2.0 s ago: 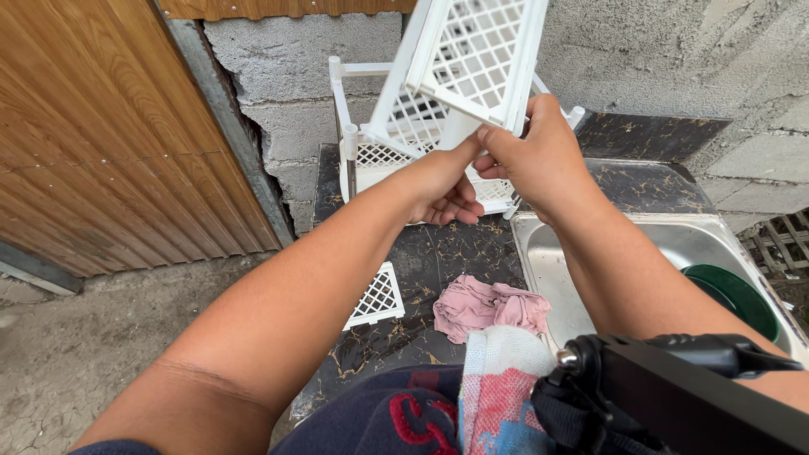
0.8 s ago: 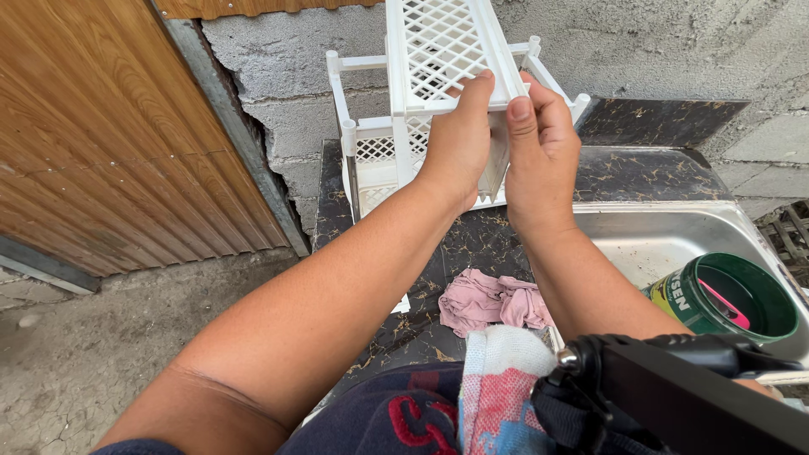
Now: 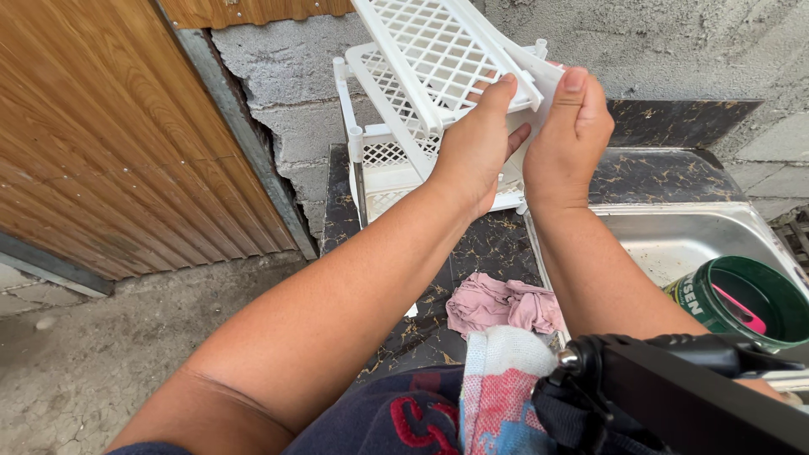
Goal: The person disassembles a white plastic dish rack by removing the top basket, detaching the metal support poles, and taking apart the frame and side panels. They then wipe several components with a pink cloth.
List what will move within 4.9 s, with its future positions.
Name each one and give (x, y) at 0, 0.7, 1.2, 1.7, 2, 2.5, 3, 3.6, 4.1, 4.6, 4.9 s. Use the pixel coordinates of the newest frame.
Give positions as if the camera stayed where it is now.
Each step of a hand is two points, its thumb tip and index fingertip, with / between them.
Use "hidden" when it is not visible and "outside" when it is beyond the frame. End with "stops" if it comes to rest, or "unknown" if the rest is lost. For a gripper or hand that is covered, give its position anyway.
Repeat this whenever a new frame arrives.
long white lattice side panel: (430, 38) (448, 38) (447, 45) (427, 34) (427, 32) (428, 33) (431, 34) (439, 32) (449, 74) (423, 105) (421, 112)
white plastic basket with solid base: (468, 111) (500, 138) (509, 148) (494, 138) (480, 129) (473, 127) (467, 118) (467, 111) (469, 122) (456, 135) (458, 142)
left hand: (509, 78)/(522, 79) (385, 60)/(418, 73) (486, 104)/(512, 96) (452, 120)/(482, 106) (434, 150)/(454, 133) (421, 109)/(396, 75) (400, 107)/(372, 57) (397, 105)/(377, 49) (410, 137)/(391, 88) (395, 114)/(362, 57) (390, 120)/(364, 64)
right hand: (577, 77)/(548, 78) (579, 83)/(553, 77) (578, 81)/(548, 72) (518, 91)/(505, 93) (497, 125)/(495, 111) (477, 124)/(474, 99) (466, 134)/(468, 74) (469, 140)/(466, 77) (465, 138)/(484, 88) (455, 170)/(461, 113) (461, 175)/(456, 117)

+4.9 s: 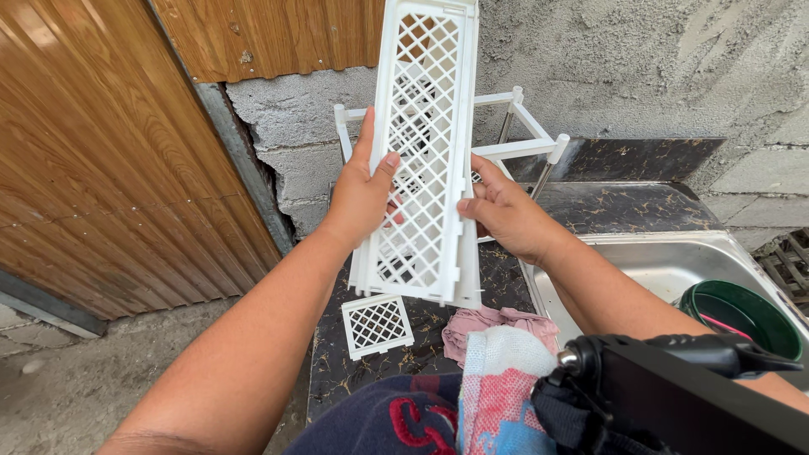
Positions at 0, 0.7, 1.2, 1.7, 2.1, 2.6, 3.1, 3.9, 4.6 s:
long white lattice side panel: (421, 152) (433, 174) (423, 198) (400, 193) (408, 198) (403, 221) (387, 215) (362, 209) (365, 202)
white plastic basket with solid base: (455, 177) (459, 196) (453, 216) (459, 223) (444, 227) (441, 246) (424, 252) (391, 256) (385, 262)
left hand: (393, 160)/(369, 112) (407, 191)/(382, 147) (410, 136)/(383, 86) (391, 128)/(379, 77) (401, 143)/(383, 90) (411, 134)/(395, 104) (410, 117)/(412, 86) (397, 111)/(403, 115) (408, 95)/(408, 137)
right hand: (459, 207)/(453, 155) (464, 184)/(478, 149) (457, 192)/(475, 138) (471, 193)/(469, 138) (468, 166)/(475, 139) (475, 142)/(487, 136) (473, 158)/(481, 143) (452, 183)/(464, 108) (417, 170)/(443, 139)

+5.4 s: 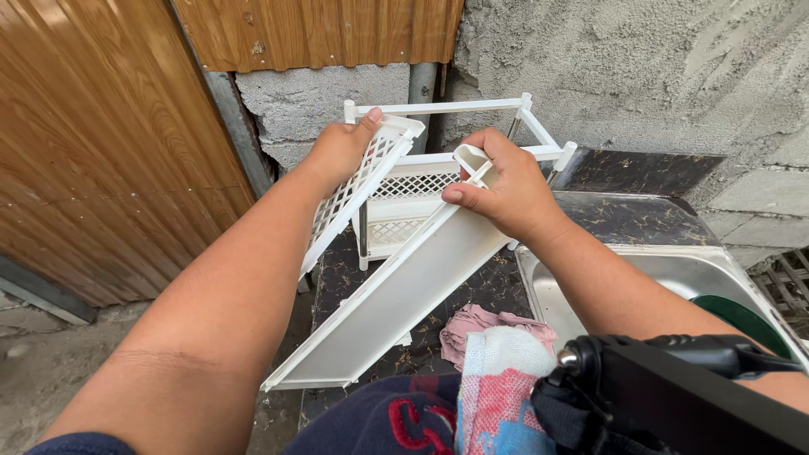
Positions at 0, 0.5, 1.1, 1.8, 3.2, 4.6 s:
long white lattice side panel: (351, 190) (326, 208) (249, 292) (259, 195) (410, 242) (446, 254)
white plastic basket with solid base: (398, 278) (454, 251) (460, 200) (418, 139) (467, 125) (465, 130)
pink cloth: (493, 325) (493, 325) (493, 325) (493, 325) (493, 325) (452, 233)
left hand: (379, 113)/(375, 154) (355, 139)/(357, 178) (298, 176)/(303, 208) (264, 65)/(289, 88) (330, 224)/(346, 214) (396, 265)/(401, 225)
right hand: (441, 198)/(463, 159) (552, 193)/(547, 145) (620, 168)/(625, 110) (542, 187)/(546, 171) (522, 203)/(525, 183) (436, 211)/(435, 198)

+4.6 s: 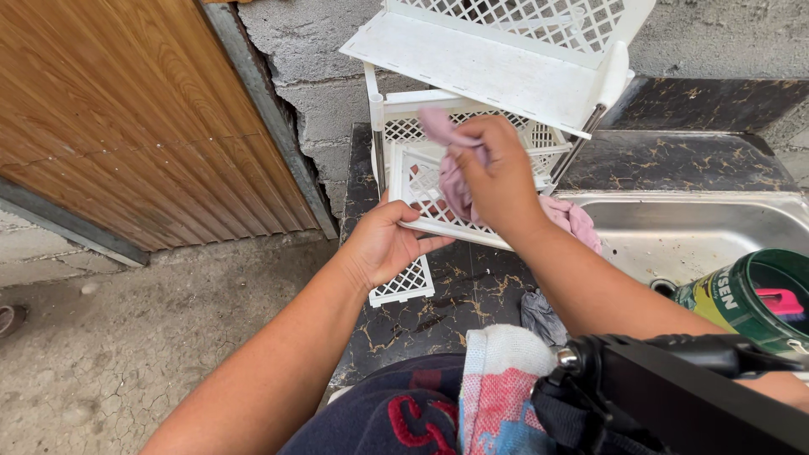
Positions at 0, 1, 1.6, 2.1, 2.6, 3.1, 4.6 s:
long white lattice side panel: (470, 202) (478, 194) (459, 165) (435, 154) (454, 154) (459, 159) (458, 171)
pink cloth: (465, 177) (532, 210) (508, 193) (549, 231) (551, 226) (551, 229) (500, 230)
left hand: (415, 214)/(422, 171) (414, 181)/(427, 165) (384, 151)/(399, 148) (342, 136)/(364, 133) (354, 136)/(376, 134) (361, 142)/(381, 142) (399, 152)/(427, 159)
right hand: (458, 154)/(458, 139) (472, 176)/(468, 162) (462, 216)/(449, 195) (585, 229)/(584, 224) (593, 199)/(591, 192) (590, 205)/(590, 196) (498, 201)/(497, 199)

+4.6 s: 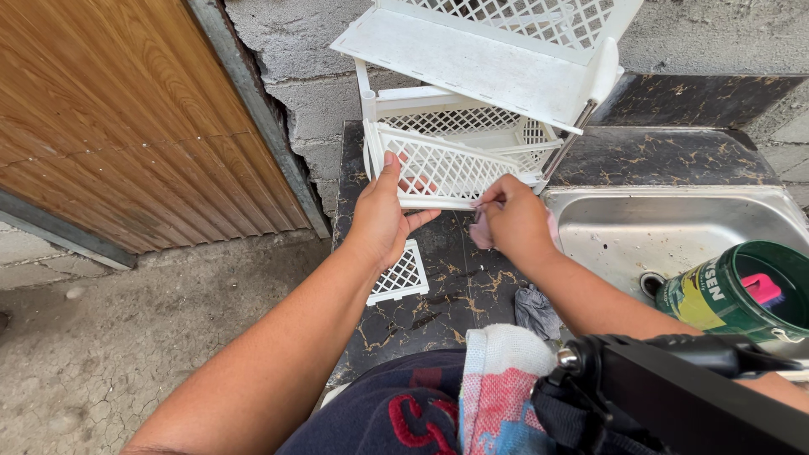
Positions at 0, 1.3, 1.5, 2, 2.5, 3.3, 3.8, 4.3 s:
long white lattice side panel: (447, 172) (448, 188) (458, 200) (456, 210) (452, 217) (453, 231) (457, 223) (441, 208)
pink cloth: (490, 230) (418, 238) (437, 245) (470, 212) (444, 240) (496, 286) (500, 269) (496, 265)
left hand: (388, 153)/(416, 160) (382, 167)/(438, 180) (394, 170)/(452, 177) (413, 176)/(432, 168) (395, 203)/(407, 172) (381, 214)/(392, 196) (367, 206)/(377, 194) (334, 184)/(371, 183)
right hand: (487, 201)/(487, 199) (401, 216)/(389, 195) (420, 190)/(417, 175) (477, 132)/(482, 118) (438, 172)/(429, 157) (554, 254)/(551, 251) (569, 221)/(543, 231) (548, 213)/(548, 208)

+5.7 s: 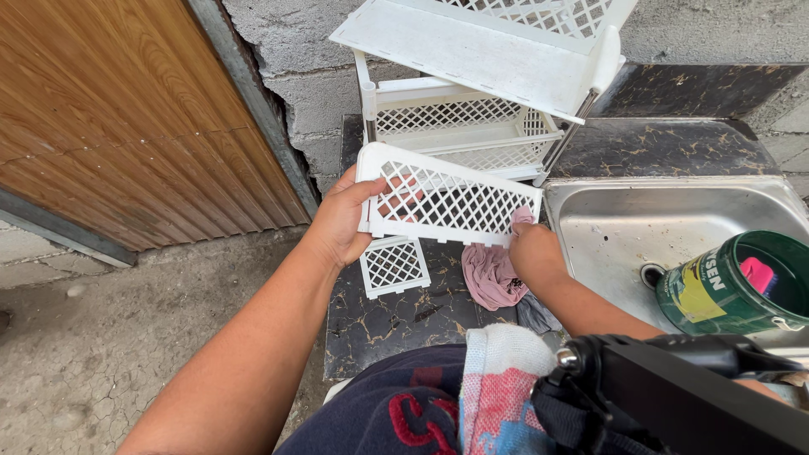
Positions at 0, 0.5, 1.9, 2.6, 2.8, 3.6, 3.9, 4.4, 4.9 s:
long white lattice side panel: (450, 200) (457, 189) (450, 216) (452, 184) (462, 187) (484, 192) (474, 213) (465, 180) (475, 228)
pink cloth: (496, 269) (421, 243) (481, 265) (517, 238) (521, 240) (448, 242) (441, 253) (514, 273) (494, 275)
left hand: (381, 182)/(391, 161) (366, 150)/(408, 143) (400, 208)/(408, 200) (364, 183)/(369, 170) (371, 187)/(377, 175) (411, 185)/(425, 185) (400, 195)/(416, 197) (368, 202)/(379, 177) (399, 241)/(416, 229)
right hand: (516, 237)/(513, 228) (411, 238)/(400, 218) (523, 217)/(525, 201) (586, 179)/(586, 171) (581, 163)/(586, 153) (434, 214)/(431, 196) (453, 243)/(447, 234) (587, 242)/(573, 240) (531, 227)/(517, 234)

